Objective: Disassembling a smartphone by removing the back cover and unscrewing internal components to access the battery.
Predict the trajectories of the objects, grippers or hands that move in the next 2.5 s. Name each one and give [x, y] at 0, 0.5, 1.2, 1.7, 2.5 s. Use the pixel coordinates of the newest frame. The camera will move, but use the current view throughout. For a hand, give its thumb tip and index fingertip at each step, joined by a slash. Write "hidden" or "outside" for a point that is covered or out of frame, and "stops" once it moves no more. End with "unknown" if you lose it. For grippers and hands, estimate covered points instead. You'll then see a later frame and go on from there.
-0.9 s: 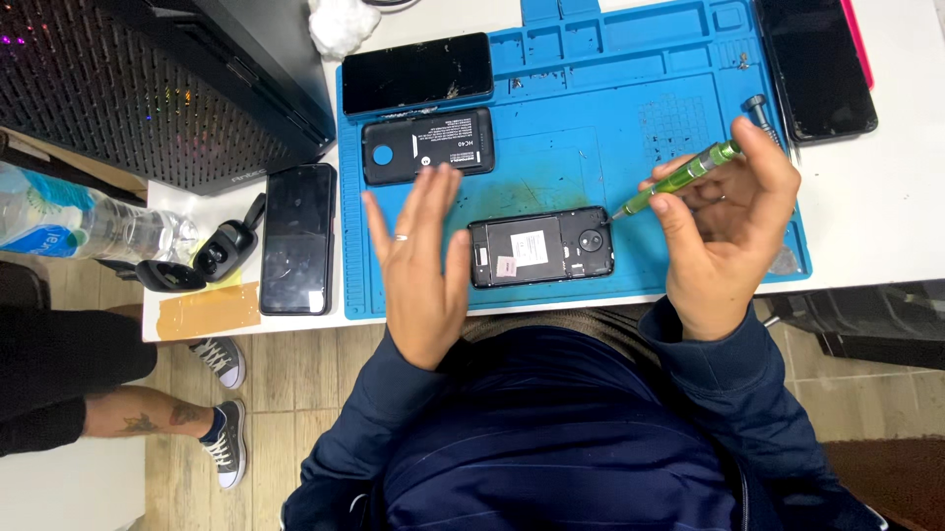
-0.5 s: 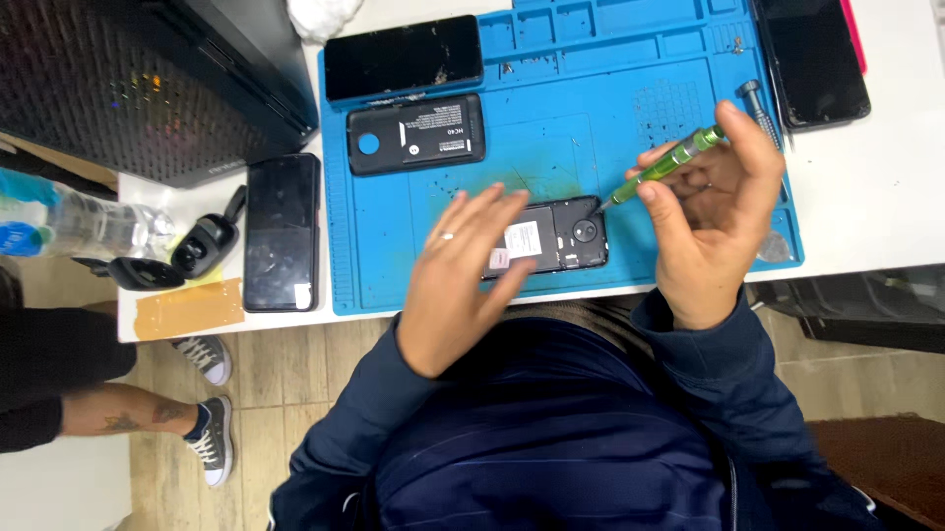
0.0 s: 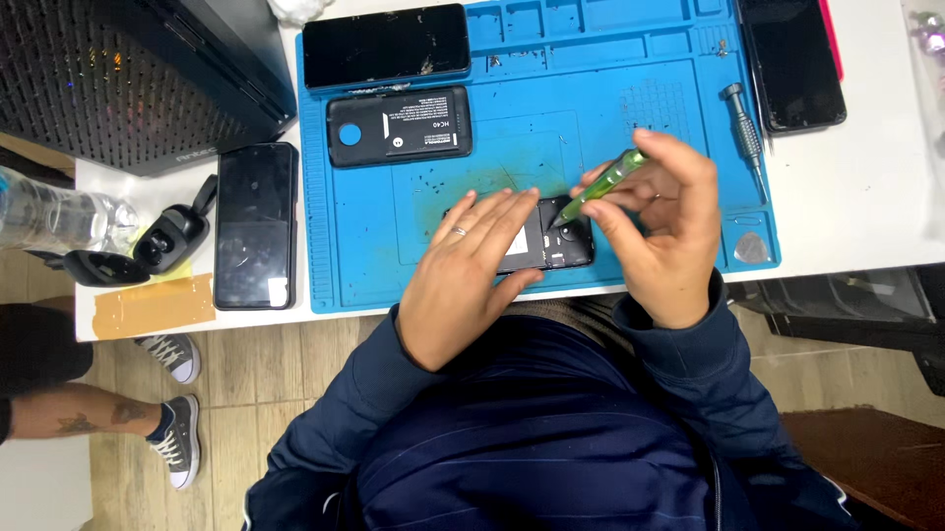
green precision screwdriver: [598, 187] [580, 196] [560, 192] [556, 194] [561, 188]
left hand: [541, 273]/[536, 196] [542, 275]/[535, 200] [541, 276]/[532, 199] [539, 274]/[522, 176] [541, 275]/[524, 177]
right hand: [588, 201]/[636, 142] [574, 216]/[606, 156] [561, 197]/[565, 141] [555, 203]/[565, 157] [563, 197]/[566, 147]

